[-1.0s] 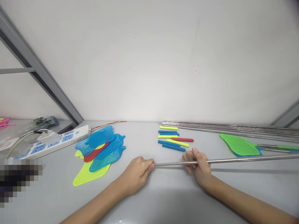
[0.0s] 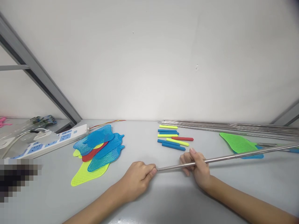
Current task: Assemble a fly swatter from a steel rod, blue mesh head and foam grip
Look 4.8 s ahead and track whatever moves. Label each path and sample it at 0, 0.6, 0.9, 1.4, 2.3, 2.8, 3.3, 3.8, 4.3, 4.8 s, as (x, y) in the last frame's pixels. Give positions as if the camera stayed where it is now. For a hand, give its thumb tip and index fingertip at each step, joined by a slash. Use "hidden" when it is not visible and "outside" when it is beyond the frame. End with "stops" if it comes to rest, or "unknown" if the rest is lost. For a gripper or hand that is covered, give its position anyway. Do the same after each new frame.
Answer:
steel telescopic rod: (220, 159) (219, 161) (218, 159) (215, 158) (209, 187) (210, 186) (209, 178) stops
left hand: (157, 169)/(150, 181) (157, 170)/(150, 181) (159, 170)/(151, 182) (155, 163)/(150, 175) (165, 175)/(155, 177) (165, 175)/(146, 173) (159, 166)/(143, 173) (157, 166)/(144, 175) stops
right hand: (191, 149)/(196, 168) (190, 150)/(195, 170) (191, 149)/(195, 169) (185, 148)/(189, 167) (168, 175)/(177, 183) (175, 177)/(181, 185) (171, 164)/(172, 185) (172, 165)/(171, 188) stops

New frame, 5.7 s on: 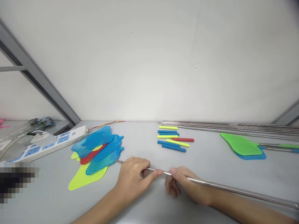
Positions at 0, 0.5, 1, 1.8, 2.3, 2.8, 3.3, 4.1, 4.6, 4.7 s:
steel telescopic rod: (209, 184) (208, 185) (206, 196) (205, 199) (207, 197) (208, 196) (208, 195) (210, 193) (210, 189) (210, 188)
left hand: (157, 170)/(143, 178) (158, 170)/(144, 179) (160, 179)/(143, 183) (160, 179)/(144, 186) (160, 179)/(146, 188) (163, 180)/(147, 189) (163, 179)/(149, 187) (162, 176)/(154, 180) (162, 176)/(150, 182) (162, 175)/(150, 181)
right hand: (171, 169)/(168, 196) (170, 169)/(172, 200) (167, 179)/(171, 207) (167, 182)/(170, 210) (168, 180)/(169, 208) (169, 179)/(169, 209) (168, 178)/(169, 207) (167, 174)/(168, 202) (166, 173)/(168, 198) (166, 173)/(168, 197)

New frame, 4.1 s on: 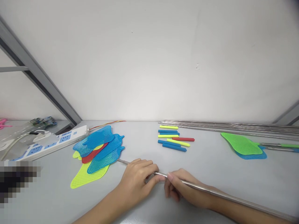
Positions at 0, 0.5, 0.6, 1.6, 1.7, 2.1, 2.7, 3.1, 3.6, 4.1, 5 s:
steel telescopic rod: (210, 192) (211, 188) (211, 187) (212, 186) (212, 186) (213, 190) (212, 192) (212, 191) (212, 187) stops
left hand: (162, 175)/(155, 179) (162, 175)/(151, 181) (162, 174)/(151, 180) (159, 173)/(145, 181) (159, 174)/(145, 181) (159, 176)/(146, 184) (161, 178)/(149, 188) (161, 178)/(150, 188) (161, 176)/(151, 186) (164, 175)/(156, 176) (163, 170)/(152, 169)
right hand: (168, 173)/(168, 200) (167, 172)/(168, 196) (167, 172)/(168, 196) (168, 171)/(168, 198) (168, 171)/(169, 199) (167, 177)/(168, 203) (168, 181)/(167, 204) (167, 180)/(167, 203) (167, 177)/(168, 200) (167, 172)/(169, 195) (168, 170)/(168, 191)

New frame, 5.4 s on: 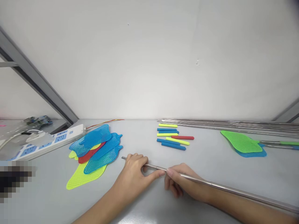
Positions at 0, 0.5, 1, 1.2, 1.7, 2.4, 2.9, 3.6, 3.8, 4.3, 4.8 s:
steel telescopic rod: (210, 184) (211, 185) (206, 195) (206, 195) (202, 194) (198, 197) (203, 195) (212, 188) (214, 175) (214, 170) (217, 166)
left hand: (159, 170)/(146, 175) (158, 170)/(146, 176) (160, 177)/(146, 177) (160, 176)/(145, 179) (161, 179)/(146, 182) (161, 180)/(149, 186) (160, 180)/(154, 189) (163, 174)/(162, 181) (160, 171)/(163, 179) (158, 168)/(167, 165) (156, 164)/(160, 165)
right hand: (167, 170)/(168, 192) (166, 170)/(168, 192) (167, 177)/(166, 199) (167, 177)/(165, 200) (167, 179)/(164, 203) (166, 185)/(165, 206) (165, 181)/(165, 207) (166, 172)/(168, 196) (168, 165)/(171, 183) (169, 160)/(171, 174) (173, 155)/(170, 166)

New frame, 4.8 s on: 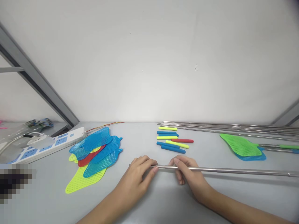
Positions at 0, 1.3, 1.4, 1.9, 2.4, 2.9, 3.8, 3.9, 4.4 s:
steel telescopic rod: (217, 170) (219, 159) (219, 160) (211, 149) (212, 139) (220, 137) (226, 135) stops
left hand: (157, 168)/(161, 168) (156, 165)/(152, 176) (156, 165)/(152, 177) (161, 176)/(160, 187) (167, 187)/(167, 193) (170, 190)/(164, 206) (174, 201)/outside (174, 202)/outside (174, 201)/outside
right hand: (174, 158)/(170, 169) (189, 149)/(183, 162) (189, 148)/(183, 162) (193, 142)/(188, 153) (200, 130)/(202, 137) (216, 119)/(223, 123) (225, 110)/(234, 130) (224, 110)/(233, 130) (222, 114)/(230, 134)

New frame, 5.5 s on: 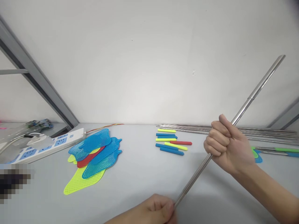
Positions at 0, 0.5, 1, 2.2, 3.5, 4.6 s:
steel telescopic rod: (223, 137) (216, 143) (214, 145) (209, 150) (203, 151) (219, 135)
left hand: (173, 202)/outside (172, 206)/outside (173, 204)/outside (174, 199)/outside (173, 198)/outside (164, 183)/(167, 205)
right hand: (220, 117)/(228, 138) (215, 122)/(222, 142) (213, 124)/(218, 144) (205, 130)/(212, 150) (200, 131)/(206, 149) (218, 115)/(227, 129)

